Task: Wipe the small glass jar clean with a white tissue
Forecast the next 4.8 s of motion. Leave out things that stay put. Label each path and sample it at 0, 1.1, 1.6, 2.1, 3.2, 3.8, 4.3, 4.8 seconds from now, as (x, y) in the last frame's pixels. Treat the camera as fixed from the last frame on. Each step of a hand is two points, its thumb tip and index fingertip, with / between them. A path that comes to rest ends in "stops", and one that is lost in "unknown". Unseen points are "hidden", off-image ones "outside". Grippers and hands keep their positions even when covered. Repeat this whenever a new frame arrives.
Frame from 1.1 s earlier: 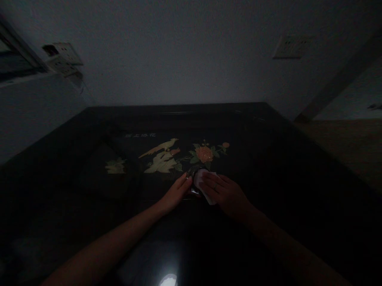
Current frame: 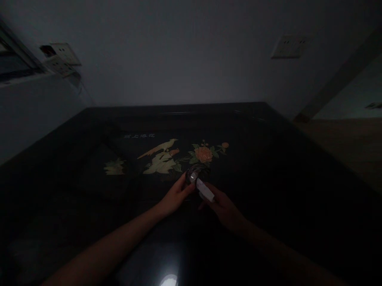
white tissue: (205, 190) (206, 190) (208, 190) (203, 192) (201, 186) (201, 187) (202, 182) (201, 188)
left hand: (196, 183)/(199, 171) (193, 181)/(199, 174) (190, 177)/(197, 171) (191, 178)/(200, 173) stops
right hand: (205, 197)/(195, 182) (211, 193)/(197, 187) (213, 195)/(201, 188) (207, 198)/(194, 188) (201, 195)/(195, 186) (196, 199)/(190, 185) (198, 194)/(194, 180) (202, 197)/(193, 185)

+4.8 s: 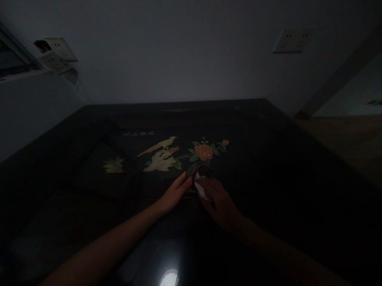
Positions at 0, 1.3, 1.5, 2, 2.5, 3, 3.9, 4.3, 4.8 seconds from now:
right hand: (202, 194)/(193, 183) (201, 191)/(194, 185) (202, 194)/(192, 182) (201, 195)/(192, 185) (197, 195)/(192, 178) (200, 195)/(193, 186) (197, 199)/(191, 190) (193, 200)/(192, 179) (196, 197)/(194, 186)

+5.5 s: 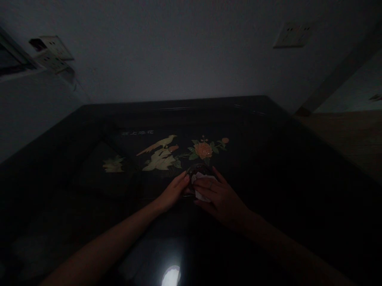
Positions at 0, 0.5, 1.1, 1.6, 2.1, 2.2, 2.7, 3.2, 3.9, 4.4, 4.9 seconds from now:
small glass jar: (198, 177) (198, 178) (198, 177) (197, 174) (197, 176) (198, 177) (198, 176) (197, 176) (189, 173) (191, 179) (193, 186)
white tissue: (203, 187) (202, 187) (201, 180) (201, 186) (199, 185) (200, 185) (200, 180) (201, 185) (222, 175) (220, 178) (210, 175)
left hand: (190, 176)/(200, 171) (190, 177)/(199, 170) (193, 176)/(200, 169) (191, 175)/(199, 169) (190, 174)/(199, 169) (190, 175)/(198, 169) (191, 176)/(200, 168) (191, 175)/(198, 169) (189, 176)/(192, 166) (184, 183)/(196, 169) (185, 192)/(198, 176)
right hand: (194, 202)/(189, 189) (196, 198)/(190, 187) (203, 189)/(196, 174) (202, 195)/(189, 179) (196, 197)/(188, 179) (198, 193)/(189, 181) (200, 190)/(192, 175) (201, 193)/(189, 180) (224, 168)/(221, 166) (219, 171)/(220, 167) (216, 174)/(217, 175)

